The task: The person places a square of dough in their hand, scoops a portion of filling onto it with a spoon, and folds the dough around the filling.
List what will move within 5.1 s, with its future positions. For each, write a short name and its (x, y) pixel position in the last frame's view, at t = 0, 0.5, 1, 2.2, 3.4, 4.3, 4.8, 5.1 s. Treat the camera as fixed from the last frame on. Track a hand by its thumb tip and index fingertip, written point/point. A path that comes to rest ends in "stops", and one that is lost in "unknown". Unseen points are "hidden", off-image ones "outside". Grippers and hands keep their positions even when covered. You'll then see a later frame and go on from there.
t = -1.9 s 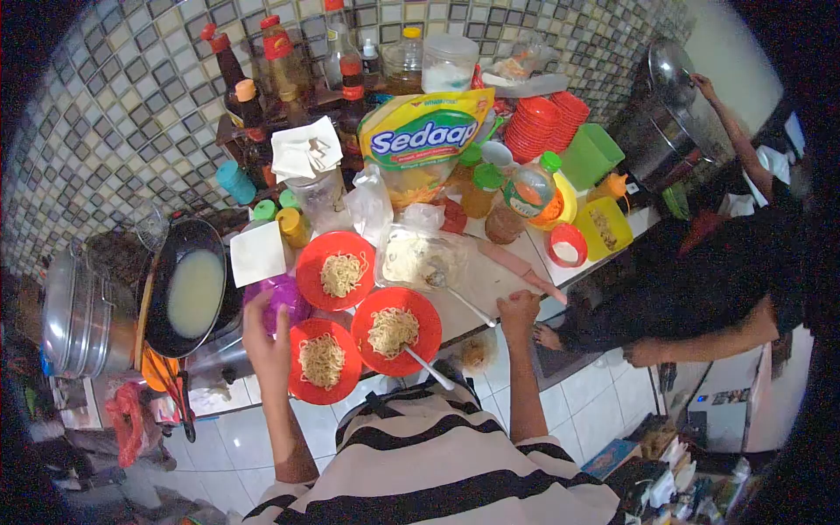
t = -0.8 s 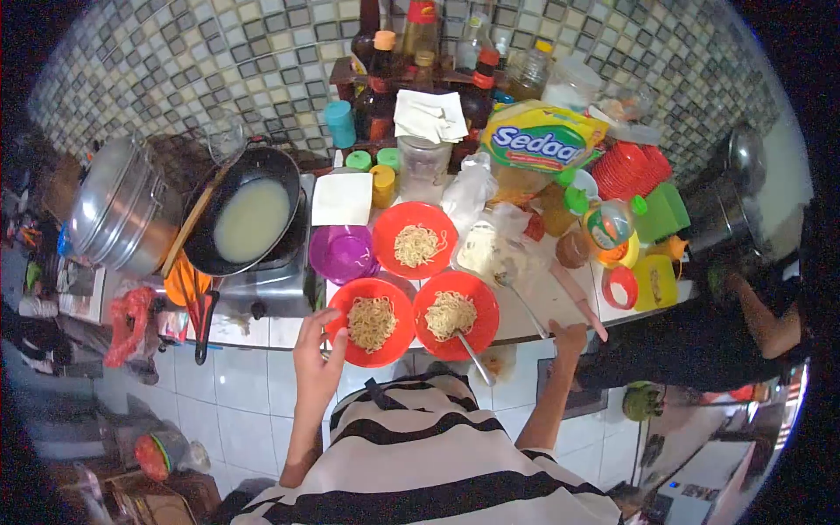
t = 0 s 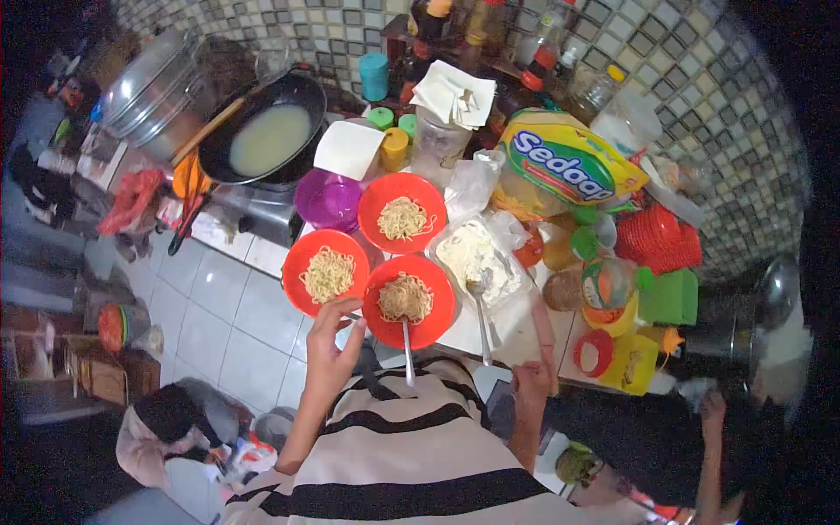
metal filling spoon: (480, 319) (480, 319) (480, 319) (510, 296) (510, 328) (491, 360) stops
square dough wrapper: (350, 316) (473, 360) (402, 342) (390, 333) (443, 334) (438, 336) (432, 335) (428, 335)
left hand: (361, 321)/(358, 305) (448, 359)/(462, 349) (397, 335)/(391, 329) (382, 341)/(382, 318) (441, 355)/(433, 318) (434, 353)/(433, 320) (427, 350)/(438, 332) (437, 352)/(438, 330)
right hand: (516, 366)/(523, 364) (493, 369)/(493, 344) (497, 362)/(481, 345) (543, 301)/(536, 302) (578, 316)/(549, 327) (537, 415)/(524, 379) (539, 397)/(519, 367) (536, 400)/(516, 371)

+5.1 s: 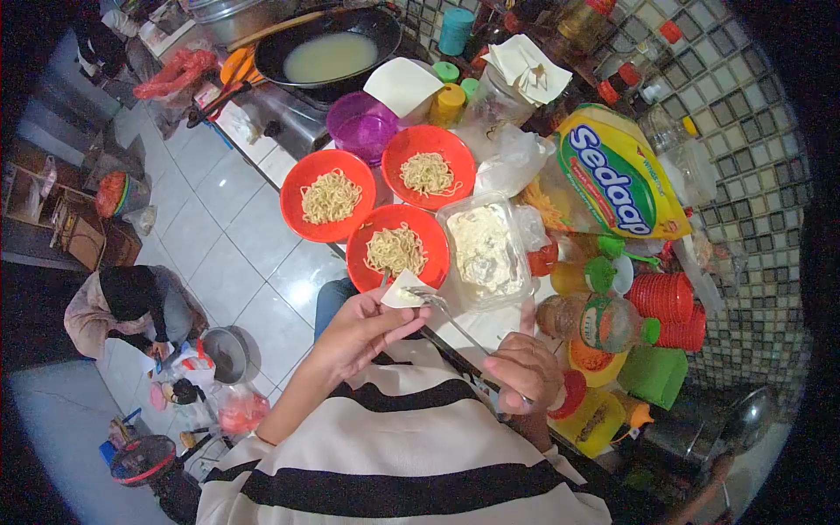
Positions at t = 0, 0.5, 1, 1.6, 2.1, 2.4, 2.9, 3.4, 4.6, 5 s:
metal filling spoon: (466, 335) (462, 343) (465, 342) (481, 344) (490, 338) (498, 336) (502, 335) (513, 337) (525, 307) (524, 302)
left hand: (408, 311)/(418, 290) (410, 302)/(408, 279) (411, 300)/(409, 281) (412, 307)/(415, 288) (415, 308)/(419, 294) (416, 304)/(421, 294) (418, 306)/(425, 301) (421, 304)/(424, 295) (405, 278)/(408, 271) (407, 282)/(406, 271)
right hand: (499, 408)/(488, 365) (491, 410)/(481, 368) (497, 406)/(487, 368) (532, 422)/(510, 372) (562, 411)/(532, 364) (567, 404)/(541, 362) (577, 389)/(534, 350) (590, 395)/(552, 350) (612, 352)/(577, 318) (609, 345)/(576, 314)

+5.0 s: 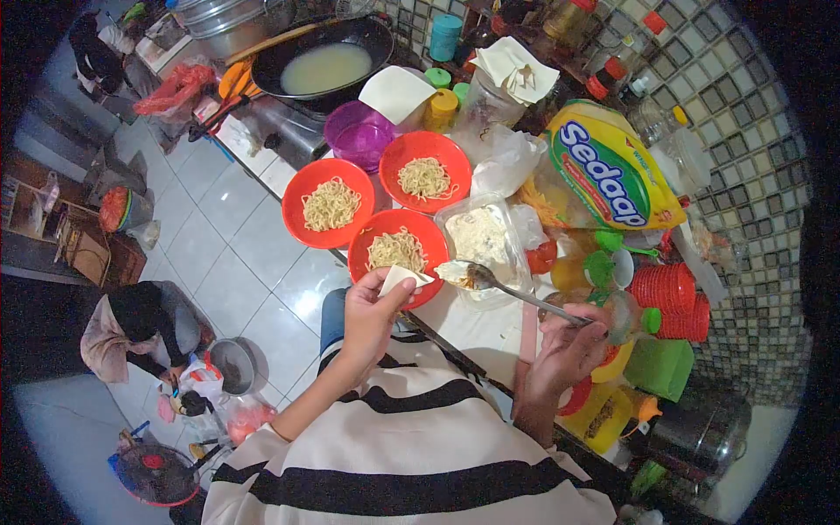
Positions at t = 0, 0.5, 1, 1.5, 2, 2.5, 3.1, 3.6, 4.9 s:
metal filling spoon: (520, 295) (524, 294) (520, 303) (518, 310) (508, 314) (504, 312) (508, 307) (521, 300) (568, 290)
square dough wrapper: (404, 280) (417, 289) (420, 300) (425, 306) (422, 304) (417, 300) (418, 300) (419, 301) (481, 53)
left hand: (407, 282)/(406, 271) (415, 292)/(419, 280) (426, 306)/(418, 273) (432, 315)/(420, 273) (432, 311)/(418, 271) (428, 303)/(410, 270) (429, 302)/(412, 270) (430, 307)/(417, 272) (481, 42)/(478, 40)
right hand: (606, 333)/(573, 305) (617, 326)/(582, 307) (616, 331)/(575, 307) (614, 333)/(570, 315) (595, 343)/(553, 321) (584, 342)/(544, 320) (599, 334)/(554, 315) (623, 322)/(589, 303) (637, 320)/(610, 307)

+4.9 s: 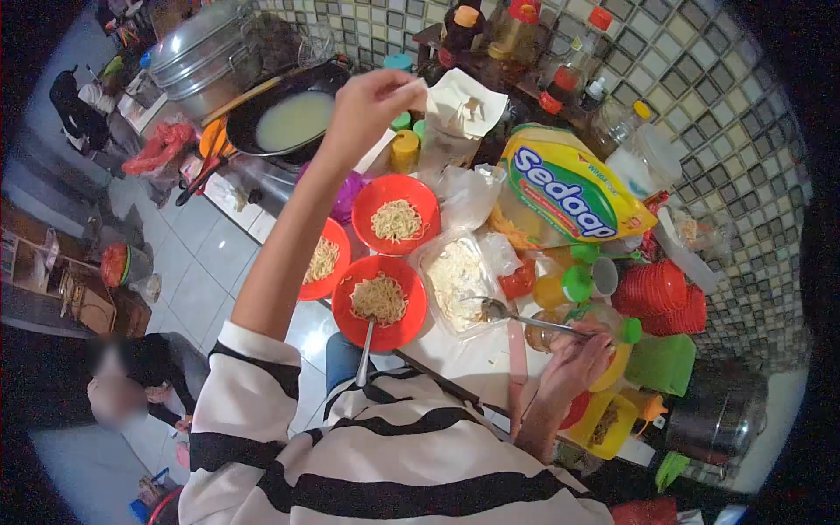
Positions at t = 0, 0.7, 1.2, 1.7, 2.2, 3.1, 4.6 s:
metal filling spoon: (528, 320) (519, 319) (516, 315) (482, 322) (441, 326) stops
square dough wrapper: (419, 100) (448, 99) hidden hidden hidden hidden hidden
left hand: (415, 89)/(416, 86) (465, 87)/(457, 54) (353, 159)/(353, 132) (286, 303)/(282, 286) (355, 328)/(353, 308) (426, 421)/(441, 408) (448, 387)/(454, 357)
right hand: (609, 336)/(581, 327) (596, 326)/(565, 321) (559, 329)/(549, 324) (494, 354)/(501, 345) (522, 389)/(522, 387) (510, 402)/(516, 399) (512, 411)/(518, 408)

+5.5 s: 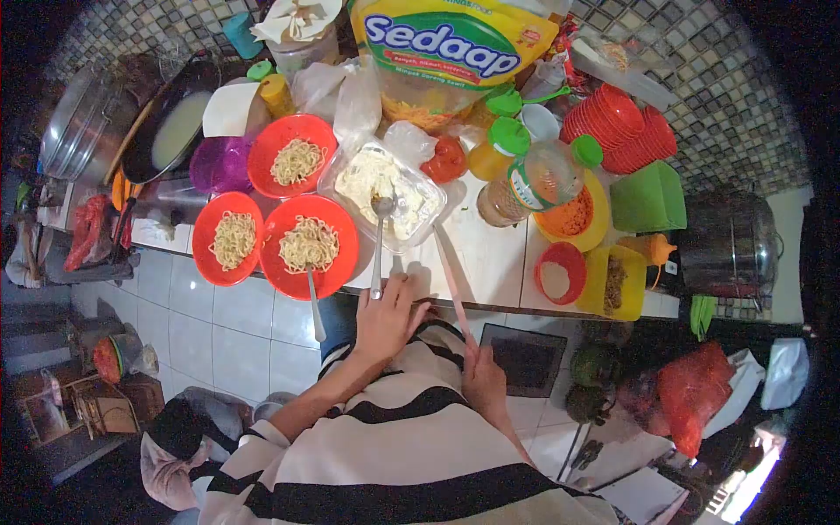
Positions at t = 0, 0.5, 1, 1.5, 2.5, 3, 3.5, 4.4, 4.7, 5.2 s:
metal filling spoon: (379, 241) (379, 241) (379, 241) (379, 241) (379, 241) (379, 241) (379, 241) (414, 202) (400, 205) (401, 203)
pink kitchen knife: (454, 289) (448, 290) (444, 288) (447, 293) (490, 275) (486, 245) (489, 255) stops
square dough wrapper: hidden hidden hidden hidden (427, 288) (423, 351) (302, 334) (168, 199) (161, 175) (196, 174)
left hand: (424, 309)/(410, 279) (431, 315)/(435, 280) (426, 312)/(433, 283) (424, 312)/(433, 281) (416, 307)/(428, 279) (408, 323)/(423, 310) (323, 317)/(324, 299) (197, 215)/(217, 202) (190, 197)/(209, 185) (223, 207)/(241, 181)
right hand: (467, 353)/(478, 355) (462, 349)/(469, 355) (455, 343)/(467, 349) (459, 350)/(472, 358) (502, 338)/(510, 345) (496, 285)/(508, 279) (412, 301)/(412, 275) (403, 216)/(407, 211) (409, 213)/(405, 213) (434, 209)/(422, 206)

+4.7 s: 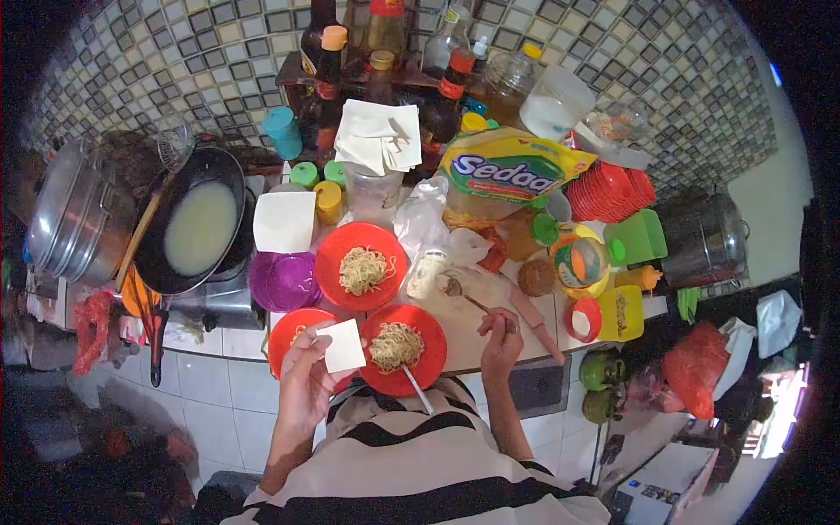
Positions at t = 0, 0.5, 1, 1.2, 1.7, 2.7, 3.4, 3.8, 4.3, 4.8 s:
metal filling spoon: (475, 303) (473, 300) (489, 351) (482, 365) (482, 378) (489, 378) (445, 378) (409, 387) (463, 370) (471, 317)
square dough wrapper: (341, 346) (360, 332) (409, 333) (423, 339) (437, 337) (436, 332) (400, 340) (373, 345) (347, 342) (353, 348)
left hand: (324, 342)/(333, 325) (351, 342)/(353, 312) (400, 349)/(401, 309) (412, 355)/(417, 314) (427, 352)/(435, 320) (430, 347)/(438, 319) (393, 361)/(402, 328) (366, 365)/(376, 334) (343, 360)/(349, 331) (337, 363)/(345, 332)
right hand: (499, 315)/(491, 313) (514, 308)/(502, 305) (535, 357)/(520, 355) (519, 389)/(516, 385) (507, 425)/(512, 409) (524, 431)/(523, 419) (463, 433)/(468, 424) (432, 441)/(426, 430) (505, 435)/(493, 412) (507, 343)/(510, 336)

